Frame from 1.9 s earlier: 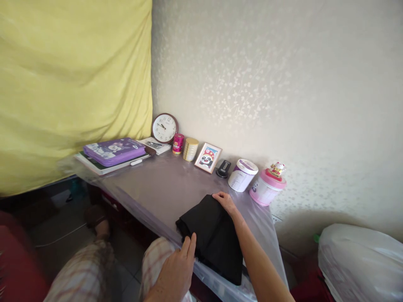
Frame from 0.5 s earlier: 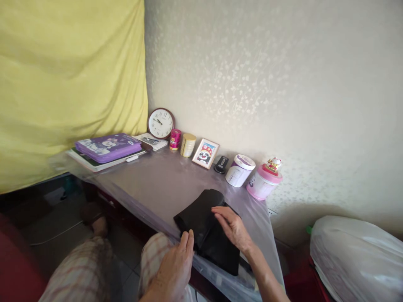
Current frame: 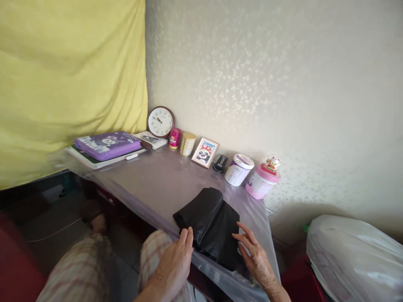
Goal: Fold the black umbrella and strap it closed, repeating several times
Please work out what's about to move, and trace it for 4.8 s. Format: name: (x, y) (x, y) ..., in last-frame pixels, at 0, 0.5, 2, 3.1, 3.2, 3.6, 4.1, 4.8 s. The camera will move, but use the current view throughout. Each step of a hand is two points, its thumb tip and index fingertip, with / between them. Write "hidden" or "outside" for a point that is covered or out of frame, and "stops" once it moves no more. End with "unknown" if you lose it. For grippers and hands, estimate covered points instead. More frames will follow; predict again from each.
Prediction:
left hand: (184, 247)/(191, 230) (184, 245)/(191, 229) (184, 246)/(191, 229) (182, 246)/(196, 222) (179, 249)/(200, 226) (181, 248)/(197, 227) stops
right hand: (241, 243)/(232, 236) (243, 233)/(235, 233) (238, 229)/(233, 227) (195, 198)/(194, 200) (195, 198)/(193, 200) (207, 215)/(202, 211) (216, 197)/(212, 192) (226, 204)/(219, 195)

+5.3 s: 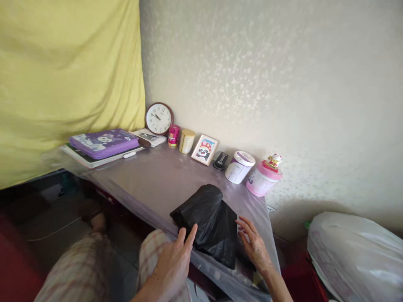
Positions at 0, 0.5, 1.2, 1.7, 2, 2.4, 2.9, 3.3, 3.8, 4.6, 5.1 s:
left hand: (184, 246)/(195, 226) (187, 244)/(195, 225) (188, 243)/(194, 223) (187, 242)/(193, 223) (186, 242)/(190, 223) (184, 246)/(185, 223) (183, 247)/(197, 224) (185, 246)/(194, 223) (185, 245)/(190, 222) stops
right hand: (244, 233)/(236, 223) (227, 241)/(213, 235) (240, 245)/(231, 241) (229, 218)/(223, 215) (212, 200)/(207, 198) (195, 197)/(192, 198) (193, 198)/(191, 199) (200, 210)/(194, 206) (214, 190)/(211, 187) (207, 208)/(202, 200) (241, 216)/(234, 208)

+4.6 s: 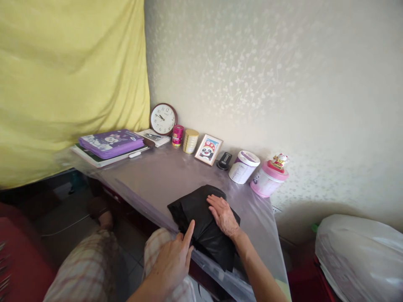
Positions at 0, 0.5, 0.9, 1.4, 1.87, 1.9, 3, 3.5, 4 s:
right hand: (210, 208)/(206, 200) (245, 217)/(237, 209) (243, 236)/(233, 227) (231, 217)/(224, 213) (203, 193)/(197, 191) (201, 193)/(195, 191) (192, 198)/(190, 199) (198, 210)/(193, 207) (209, 195)/(205, 190)

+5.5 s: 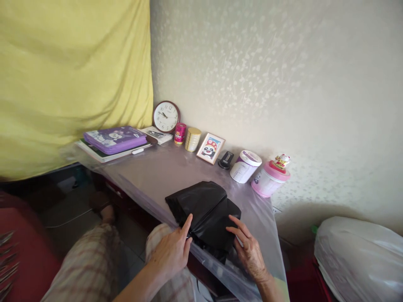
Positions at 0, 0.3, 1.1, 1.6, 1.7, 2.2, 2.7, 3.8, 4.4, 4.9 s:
right hand: (237, 236)/(226, 229) (235, 221)/(226, 215) (200, 195)/(195, 194) (200, 197)/(195, 192) (201, 205)/(195, 200) (220, 189)/(217, 185) (227, 193)/(224, 189) (232, 219)/(226, 215) (201, 193)/(196, 192) (196, 194)/(192, 195)

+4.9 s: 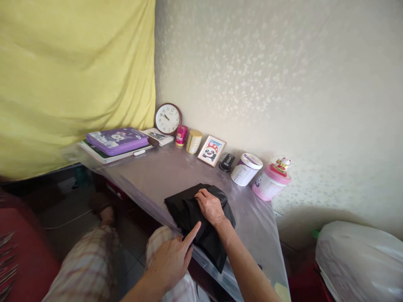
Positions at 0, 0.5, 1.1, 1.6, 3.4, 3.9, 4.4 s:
black folding umbrella: (202, 220) (201, 218) (200, 219) (201, 219) (211, 221) (210, 218) (209, 215)
right hand: (198, 196)/(194, 198) (207, 212)/(202, 209) (202, 215)/(197, 208) (216, 204)/(210, 198) (235, 274)/(227, 248) (236, 256)/(226, 249) (229, 228)/(222, 223)

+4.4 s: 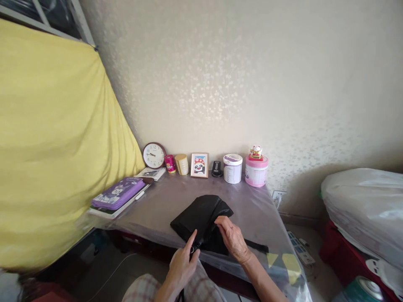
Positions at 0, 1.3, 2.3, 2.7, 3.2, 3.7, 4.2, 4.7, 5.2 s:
black folding umbrella: (202, 221) (199, 226) (201, 231) (199, 228) (199, 228) (198, 227) (199, 227) (203, 227) (202, 224)
right hand: (220, 224)/(214, 223) (207, 208)/(199, 206) (190, 212)/(189, 214) (190, 212)/(189, 214) (190, 213)/(189, 215) (199, 221)/(195, 218) (198, 214)/(195, 213) (234, 210)/(229, 210) (232, 211)/(226, 208)

